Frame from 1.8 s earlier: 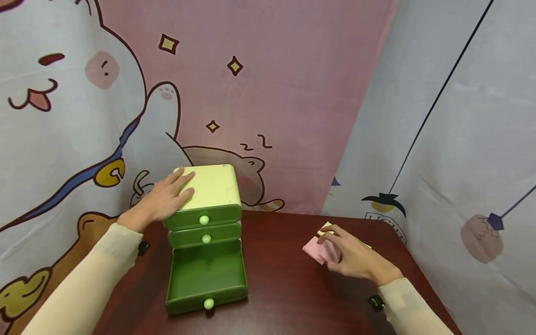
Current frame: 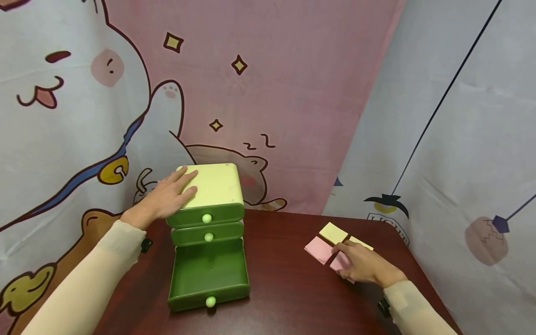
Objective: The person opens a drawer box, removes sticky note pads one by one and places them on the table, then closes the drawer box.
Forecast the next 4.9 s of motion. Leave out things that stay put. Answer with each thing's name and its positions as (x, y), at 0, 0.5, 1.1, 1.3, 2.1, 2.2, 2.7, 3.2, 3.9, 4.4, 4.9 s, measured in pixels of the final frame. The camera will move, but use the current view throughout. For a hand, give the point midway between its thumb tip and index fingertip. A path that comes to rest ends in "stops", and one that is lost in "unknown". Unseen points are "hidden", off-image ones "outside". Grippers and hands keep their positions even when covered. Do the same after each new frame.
right hand: (342, 264) (342, 266) (342, 267) (341, 266) (338, 254) (337, 254) (326, 257) (316, 259) (300, 264) (290, 267) (277, 276)

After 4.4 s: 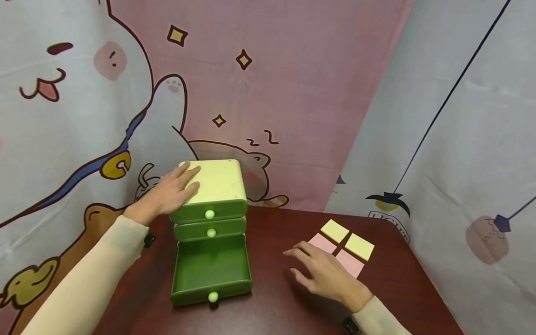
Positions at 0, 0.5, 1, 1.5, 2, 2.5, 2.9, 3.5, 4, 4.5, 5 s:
green drawer with round knob: (211, 270) (211, 270) (211, 270) (211, 270) (211, 270) (211, 270) (211, 270) (211, 265) (210, 259) (210, 254) (208, 250)
right hand: (292, 264) (279, 272) (260, 278) (240, 287) (221, 298) (216, 304) (216, 299) (211, 290) (219, 281) (223, 265) (218, 258)

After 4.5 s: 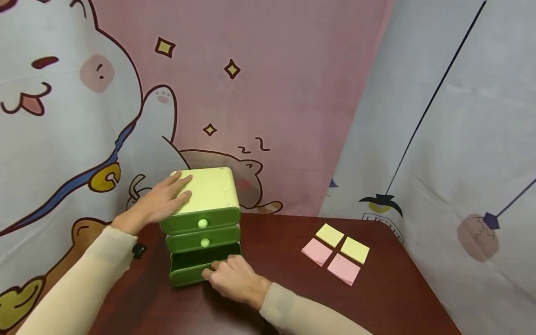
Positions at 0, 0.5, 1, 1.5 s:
right hand: (218, 276) (213, 269) (211, 265) (212, 264)

